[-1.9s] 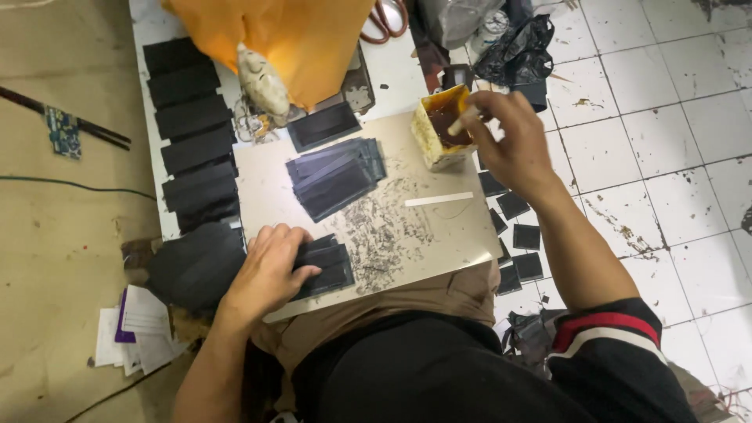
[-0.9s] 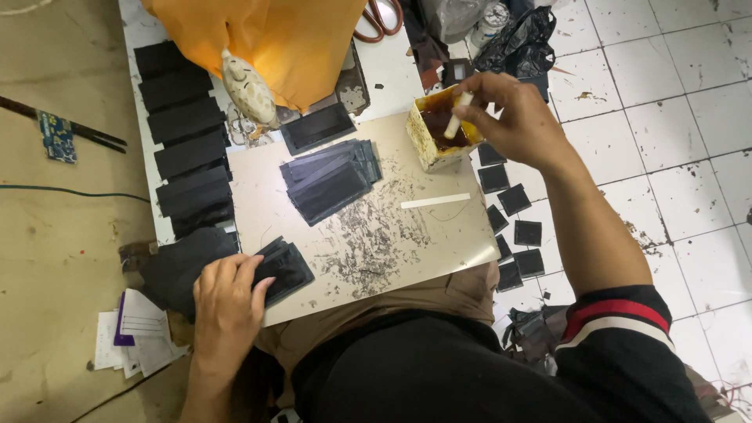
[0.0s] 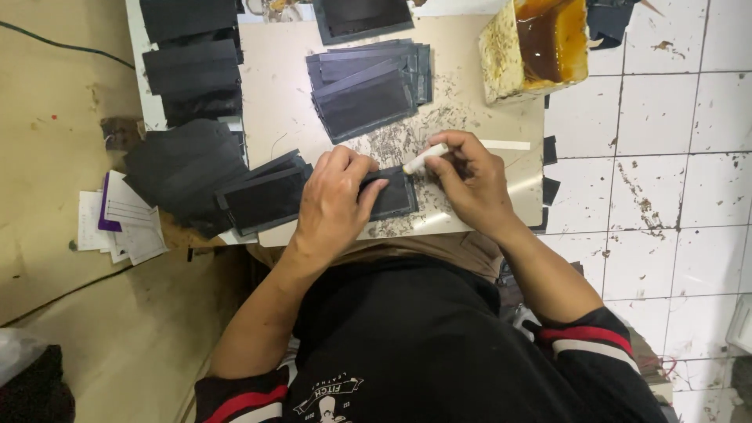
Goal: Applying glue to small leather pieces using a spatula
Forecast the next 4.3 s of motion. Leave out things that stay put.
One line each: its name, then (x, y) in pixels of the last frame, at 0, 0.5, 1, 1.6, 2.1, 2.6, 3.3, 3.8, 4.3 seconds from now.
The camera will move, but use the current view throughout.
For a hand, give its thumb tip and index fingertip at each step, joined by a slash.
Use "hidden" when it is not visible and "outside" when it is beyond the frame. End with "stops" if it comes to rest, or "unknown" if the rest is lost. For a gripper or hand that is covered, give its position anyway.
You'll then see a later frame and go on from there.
white glue spatula: (425, 157) (419, 158) (415, 185) (419, 210) (606, 39) (547, 36) (415, 137) (409, 152) (410, 198)
left hand: (383, 183)/(375, 171) (383, 183)/(375, 172) (383, 182)/(373, 172) (382, 185)/(372, 174) (372, 174)/(363, 162) (374, 180)/(360, 140) stops
right hand: (429, 159)/(431, 141) (422, 159)/(423, 144) (416, 185)/(416, 172) (427, 211)/(418, 203) (613, 39)/(628, 19) (567, 34)/(555, 16) (418, 137)/(417, 119) (411, 150)/(408, 138) (412, 200)/(408, 187)

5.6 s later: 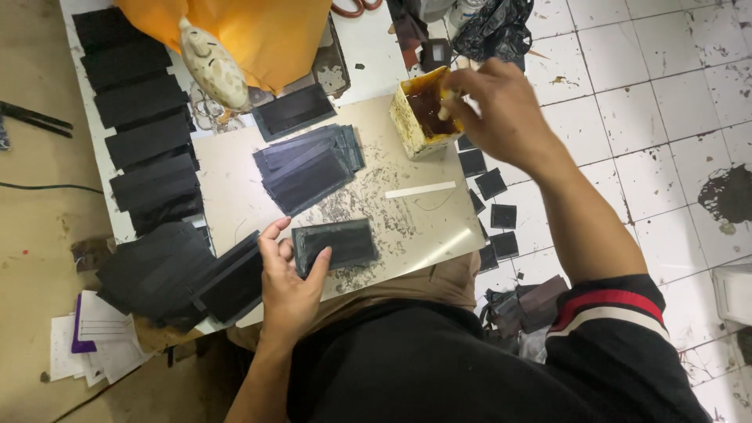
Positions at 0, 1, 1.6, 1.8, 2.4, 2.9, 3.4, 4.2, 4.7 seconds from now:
white glue spatula: (449, 106) (370, 198) (376, 223) (378, 235) (377, 235) (383, 242) (364, 225) (446, 96) (469, 92)
black leather piece: (334, 246) (338, 238) (341, 238) (341, 238) (336, 238) (309, 214) (228, 142) (226, 150) (226, 150)
left hand: (328, 252)/(292, 220) (337, 244)/(290, 208) (340, 245)/(306, 221) (338, 245)/(305, 222) (327, 255)/(268, 221) (295, 234)/(235, 212) (205, 116)/(174, 94) (257, 271)/(231, 247) (255, 273)/(233, 261)
right hand: (448, 100)/(443, 91) (370, 199)/(368, 187) (377, 222)/(370, 210) (380, 236)/(374, 225) (380, 239)/(373, 230) (386, 243)/(380, 230) (369, 228)/(366, 211) (448, 92)/(446, 88) (468, 84)/(466, 76)

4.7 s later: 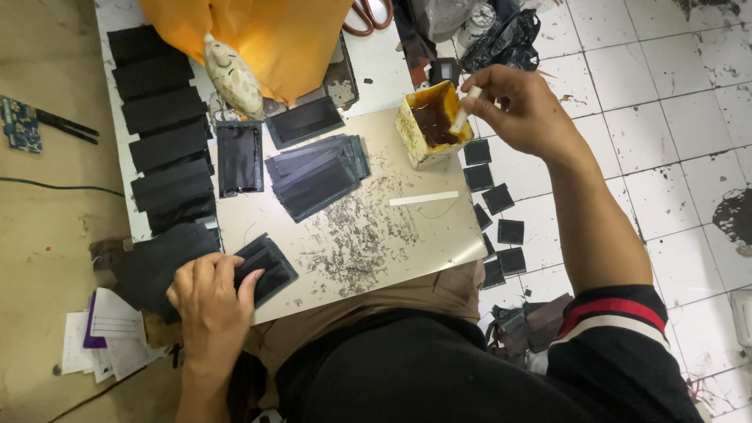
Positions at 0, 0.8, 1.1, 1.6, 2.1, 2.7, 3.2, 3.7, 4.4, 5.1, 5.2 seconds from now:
white glue spatula: (465, 109) (367, 211) (362, 211) (364, 225) (363, 213) (363, 215) (350, 218) (355, 238) (404, 242) (419, 112) (423, 115)
black leather piece: (262, 270) (335, 254) (335, 254) (336, 255) (337, 256) (337, 257) (338, 258) (336, 255) (339, 257) (348, 252) (350, 254)
left hand: (260, 278)/(240, 265) (336, 241)/(327, 233) (337, 241)/(327, 234) (338, 243)/(329, 235) (340, 246)/(329, 236) (335, 243)/(329, 238) (335, 242)/(327, 238) (334, 243)/(328, 237) (337, 251)/(330, 244) (332, 241)/(332, 243) (334, 242)/(329, 245)
right hand: (463, 103)/(462, 95) (370, 209)/(366, 197) (364, 211)/(362, 200) (365, 224)/(362, 212) (366, 213)/(362, 201) (365, 214)/(364, 203) (350, 218)/(346, 207) (354, 240)/(347, 228) (412, 246)/(403, 240) (417, 118)/(413, 109) (425, 120)/(418, 107)

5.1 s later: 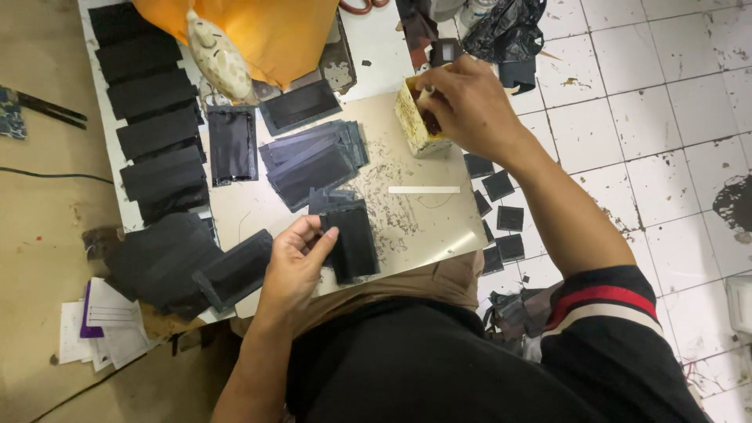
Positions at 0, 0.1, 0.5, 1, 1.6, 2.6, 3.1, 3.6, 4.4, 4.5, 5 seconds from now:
white glue spatula: (425, 94) (429, 97) (441, 167) (367, 176) (379, 203) (382, 204) (384, 208) (388, 236) (389, 239) (388, 238) (379, 226)
black leather piece: (351, 241) (353, 242) (357, 222) (358, 221) (359, 222) (351, 234) (355, 235) (354, 233) (355, 227) (356, 221) (291, 124)
left hand: (335, 230)/(334, 231) (337, 231)/(332, 234) (342, 218)/(330, 192) (345, 217)/(328, 190) (346, 220)/(330, 191) (347, 244)/(297, 207) (350, 242)/(318, 210) (348, 243)/(318, 213) (348, 244)/(310, 217) (347, 235)/(310, 212) (267, 117)/(238, 87)
right hand: (422, 100)/(418, 91) (431, 102)/(424, 88) (447, 165)/(443, 168) (362, 179)/(360, 166) (380, 202)/(374, 191) (384, 204)/(380, 192) (385, 210)/(381, 198) (387, 239)/(383, 231) (396, 246)/(391, 239) (397, 248)/(388, 240) (383, 228)/(380, 218)

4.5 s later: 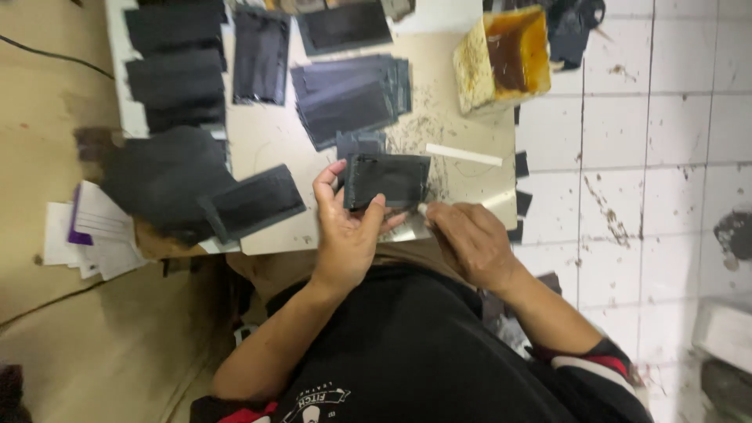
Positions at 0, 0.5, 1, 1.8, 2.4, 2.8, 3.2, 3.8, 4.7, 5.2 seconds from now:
white glue spatula: (424, 209) (414, 194) (567, 99) (535, 64) (411, 165) (405, 162) (404, 180) (443, 199) (520, 61) (426, 169)
black leather piece: (388, 182) (333, 58) (326, 54) stops
black leather piece: (360, 147) (360, 147) (360, 147) (372, 209) (366, 202) (367, 201) (366, 201) (368, 202) (374, 199) (372, 194)
left hand: (379, 197)/(341, 163) (310, 43)/outside (347, 137)/(328, 125) (364, 189)/(367, 185) (370, 189)/(362, 178) (370, 188)/(362, 179) (370, 189)/(362, 179) (367, 193)/(361, 178) (368, 182)/(379, 173) (373, 181)/(368, 169)
right hand: (431, 221)/(424, 211) (418, 197)/(418, 185) (570, 104)/(589, 102) (538, 59)/(534, 56) (416, 163)/(416, 148) (407, 162)/(407, 150) (405, 182)/(405, 169) (450, 202)/(442, 192) (531, 56)/(525, 45) (429, 172)/(427, 150)

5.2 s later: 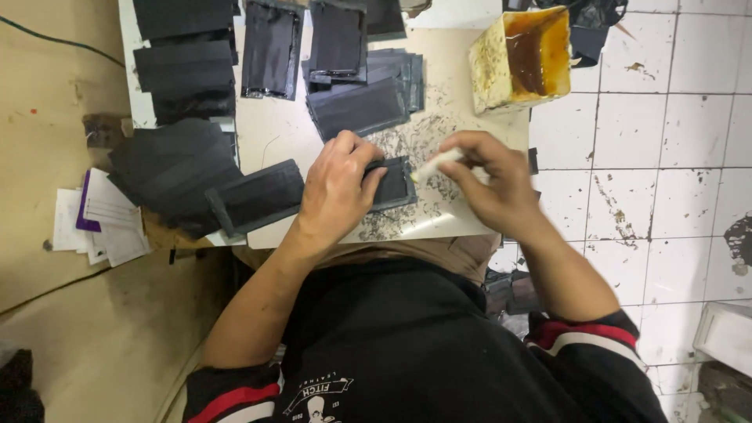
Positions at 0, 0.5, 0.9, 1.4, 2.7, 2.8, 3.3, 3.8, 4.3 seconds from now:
white glue spatula: (437, 163) (419, 160) (431, 195) (549, 48) (416, 132) (413, 130) (415, 162) (420, 208) (438, 165)
left hand: (382, 173)/(378, 160) (381, 172)/(379, 160) (380, 174)/(378, 162) (375, 177)/(374, 171) (376, 176)/(362, 138) (375, 176)/(362, 140) (374, 175)/(360, 139) (375, 175)/(360, 139) (377, 197)/(335, 144)
right hand: (440, 166)/(439, 144) (419, 160)/(420, 147) (431, 195)/(426, 182) (559, 48)/(557, 39) (415, 132)/(413, 118) (414, 130)/(412, 116) (417, 163)/(414, 148) (420, 210)/(414, 200) (435, 166)/(435, 153)

